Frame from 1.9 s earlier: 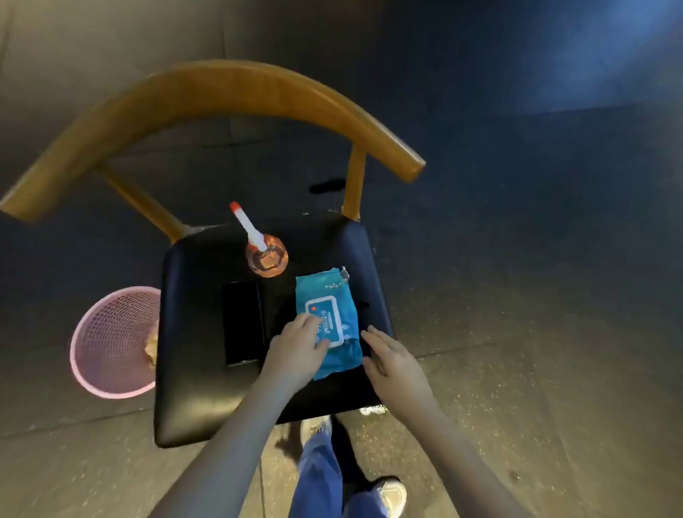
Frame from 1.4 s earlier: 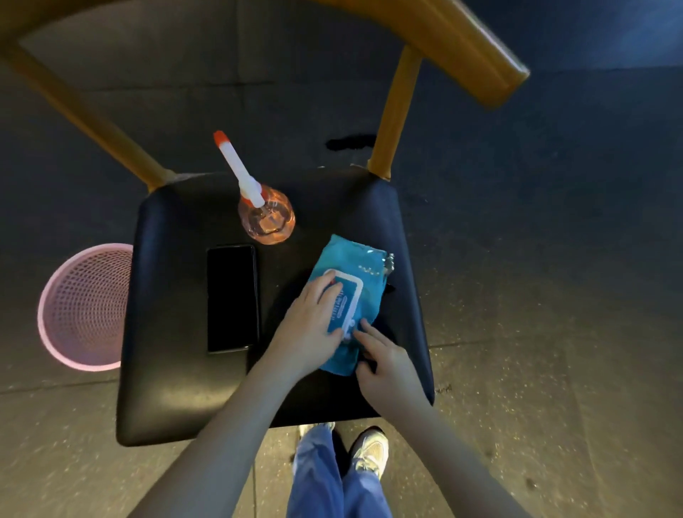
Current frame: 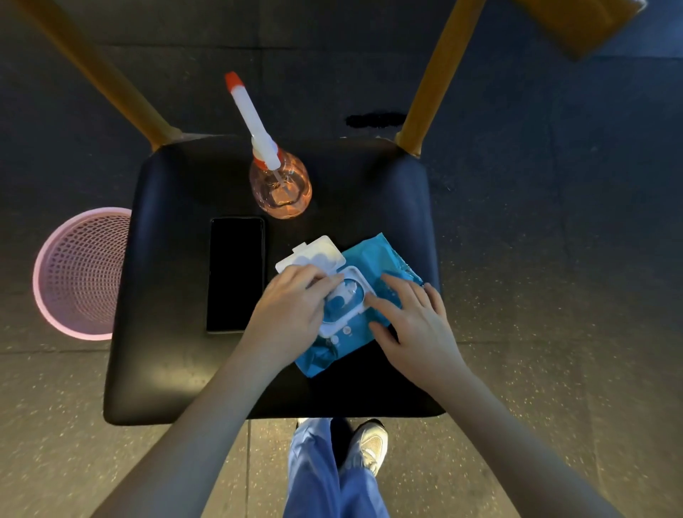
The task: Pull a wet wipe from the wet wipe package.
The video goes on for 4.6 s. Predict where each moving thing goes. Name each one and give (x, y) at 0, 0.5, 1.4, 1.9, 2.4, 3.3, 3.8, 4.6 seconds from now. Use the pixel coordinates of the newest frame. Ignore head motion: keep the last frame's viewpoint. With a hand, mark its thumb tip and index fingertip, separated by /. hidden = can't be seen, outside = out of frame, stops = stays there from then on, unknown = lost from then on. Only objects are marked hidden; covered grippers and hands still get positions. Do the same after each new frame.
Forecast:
white wet wipe: hidden hidden (339, 295) (332, 296) (348, 296) (357, 302) (369, 291) (414, 246)
left hand: (322, 298)/(340, 279) (336, 301)/(324, 307) (326, 313)/(321, 280) (325, 310)/(319, 278) (324, 309)/(319, 275) (353, 321)/(332, 297) (315, 304)/(311, 313) (332, 315)/(325, 314)
right hand: (369, 318)/(363, 291) (362, 291)/(358, 272) (354, 295)/(351, 285) (335, 295)/(336, 291) (368, 276)/(363, 279) (374, 283)/(377, 281) (412, 257)/(409, 264) (458, 212)/(455, 222)

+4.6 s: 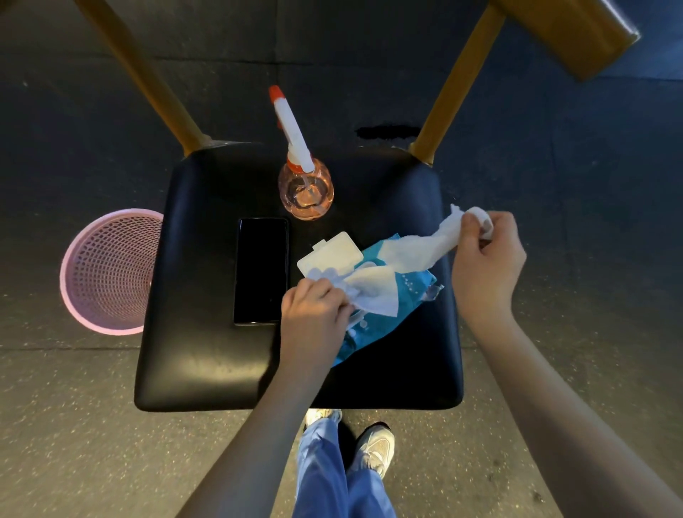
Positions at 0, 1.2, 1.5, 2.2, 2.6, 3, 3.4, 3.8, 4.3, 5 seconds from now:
blue wet wipe package: (371, 301) (356, 304) (355, 303) (354, 302) (353, 302) (354, 300) stops
white wet wipe: (432, 244) (375, 288) (378, 306) (396, 316) (392, 307) (382, 306) (400, 304) (391, 321) (394, 314) (401, 322)
left hand: (352, 309)/(346, 307) (331, 295)/(315, 281) (335, 298)/(330, 292) (323, 295)/(318, 279) (324, 298)/(319, 283) (324, 299)/(315, 279) (328, 298)/(322, 277) (325, 290)/(332, 291) (351, 316)/(338, 292) (344, 299)/(340, 257)
right hand: (473, 213)/(471, 221) (364, 314)/(354, 298) (363, 333)/(337, 302) (388, 339)/(365, 325) (371, 328)/(346, 291) (361, 316)/(339, 288) (352, 323)/(331, 289) (385, 319)/(372, 277) (373, 325)/(357, 284) (402, 334)/(390, 297)

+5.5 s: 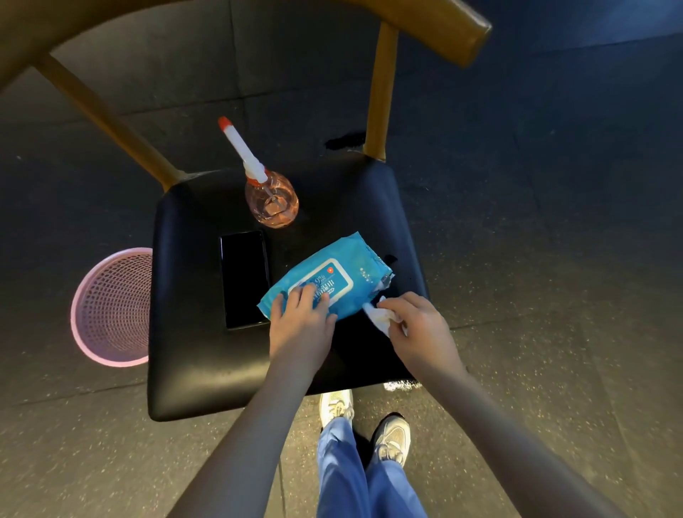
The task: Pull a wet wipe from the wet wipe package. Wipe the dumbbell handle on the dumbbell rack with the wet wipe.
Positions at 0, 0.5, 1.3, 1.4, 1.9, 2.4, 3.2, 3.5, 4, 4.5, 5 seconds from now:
blue wet wipe package: (327, 283) (350, 291) (350, 291) (350, 291) hidden hidden hidden hidden hidden hidden hidden
white wet wipe: (381, 317) (543, 396) hidden hidden hidden hidden outside outside outside outside outside
left hand: (334, 308)/(326, 284) (433, 321)/(424, 301) unknown
right hand: (396, 319)/(378, 300) (569, 370)/(562, 355) unknown

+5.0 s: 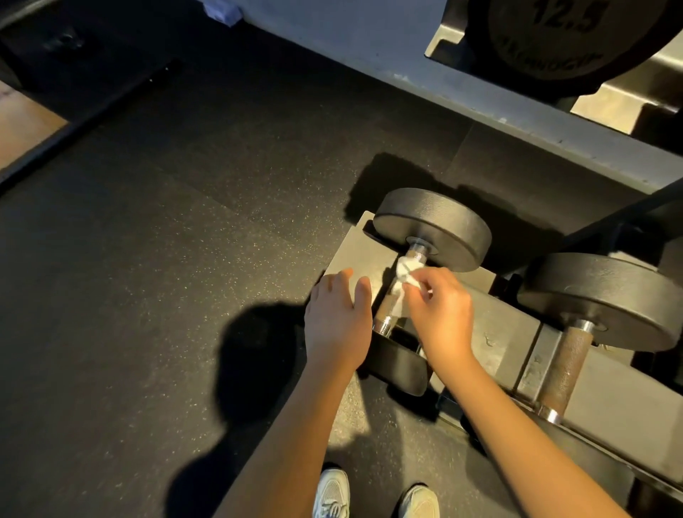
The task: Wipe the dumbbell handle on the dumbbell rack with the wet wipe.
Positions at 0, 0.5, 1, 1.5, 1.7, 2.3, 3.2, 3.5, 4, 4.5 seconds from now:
white wet wipe: (408, 272) (409, 274) (406, 276) (406, 290) (406, 279) (401, 303) (408, 273) (415, 260) (409, 282) (395, 308)
left hand: (361, 277)/(350, 265) (363, 278)/(355, 270) (366, 280)/(360, 269) (365, 280)/(359, 269) (364, 280)/(358, 273) (361, 280)/(363, 304) (386, 284)/(385, 281) (379, 283)/(383, 281) (375, 281)/(383, 272) (369, 279)/(380, 271)
right hand: (411, 283)/(411, 278) (397, 290)/(414, 295) (415, 290)/(411, 285) (415, 301)/(411, 300) (417, 288)/(413, 290) (408, 302)/(408, 308) (414, 280)/(413, 278) (420, 272)/(418, 268) (411, 291)/(409, 289) (400, 310)/(400, 308)

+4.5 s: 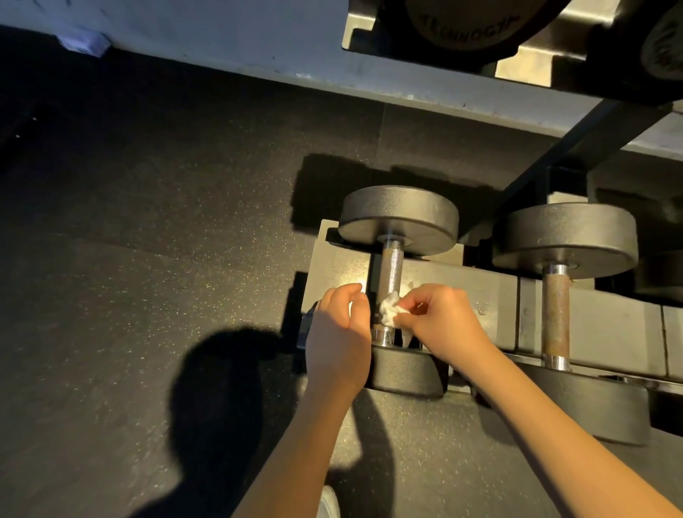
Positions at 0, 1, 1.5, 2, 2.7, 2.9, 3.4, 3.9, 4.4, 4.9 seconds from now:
white wet wipe: (391, 311) (389, 263) (390, 274) (393, 266) (398, 261) (387, 275) (385, 304) (388, 316) (394, 296) (393, 260)
left hand: (358, 292)/(365, 279) (356, 289)/(370, 290) (356, 290)/(374, 300) (357, 289)/(376, 300) (356, 291)/(375, 301) (355, 290)/(374, 302) (352, 292)/(368, 301) (353, 291)/(364, 286) (398, 302)/(403, 278) (383, 250)/(386, 236)
right hand: (395, 311)/(395, 310) (415, 280)/(407, 288) (412, 273)/(398, 272) (397, 277)/(395, 292) (405, 267)/(399, 263) (391, 282)/(391, 280) (391, 312)/(389, 306) (396, 323)/(393, 319) (403, 302)/(404, 291) (414, 290)/(404, 283)

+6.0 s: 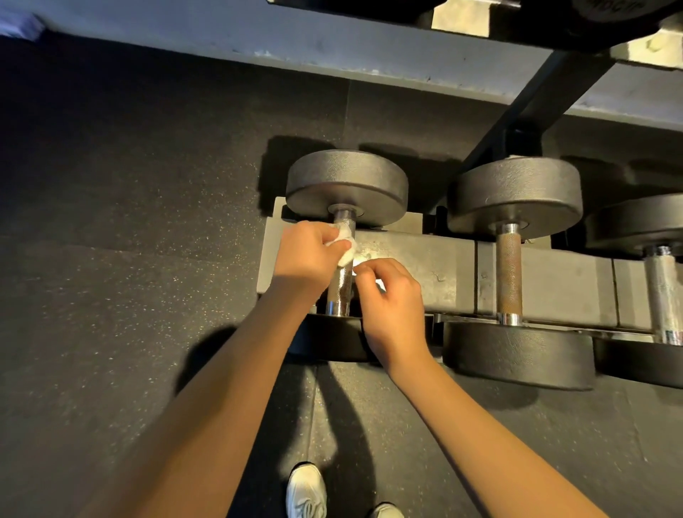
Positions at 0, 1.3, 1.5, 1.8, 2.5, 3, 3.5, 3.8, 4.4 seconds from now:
white wet wipe: (346, 247) (329, 263) (333, 294) (338, 300) (331, 241) (330, 253) (332, 255) (334, 225) (334, 257)
left hand: (342, 238)/(340, 228) (331, 263)/(325, 268) (334, 295)/(326, 295) (343, 299)/(334, 292) (335, 241)/(328, 241) (333, 256)/(323, 259) (333, 253)/(321, 256) (338, 223)/(329, 226) (337, 257)/(328, 265)
right hand: (362, 267)/(349, 277) (373, 264)/(371, 248) (373, 263)/(373, 247) (373, 266)/(374, 249) (376, 267)/(374, 251) (376, 268)/(373, 254) stops

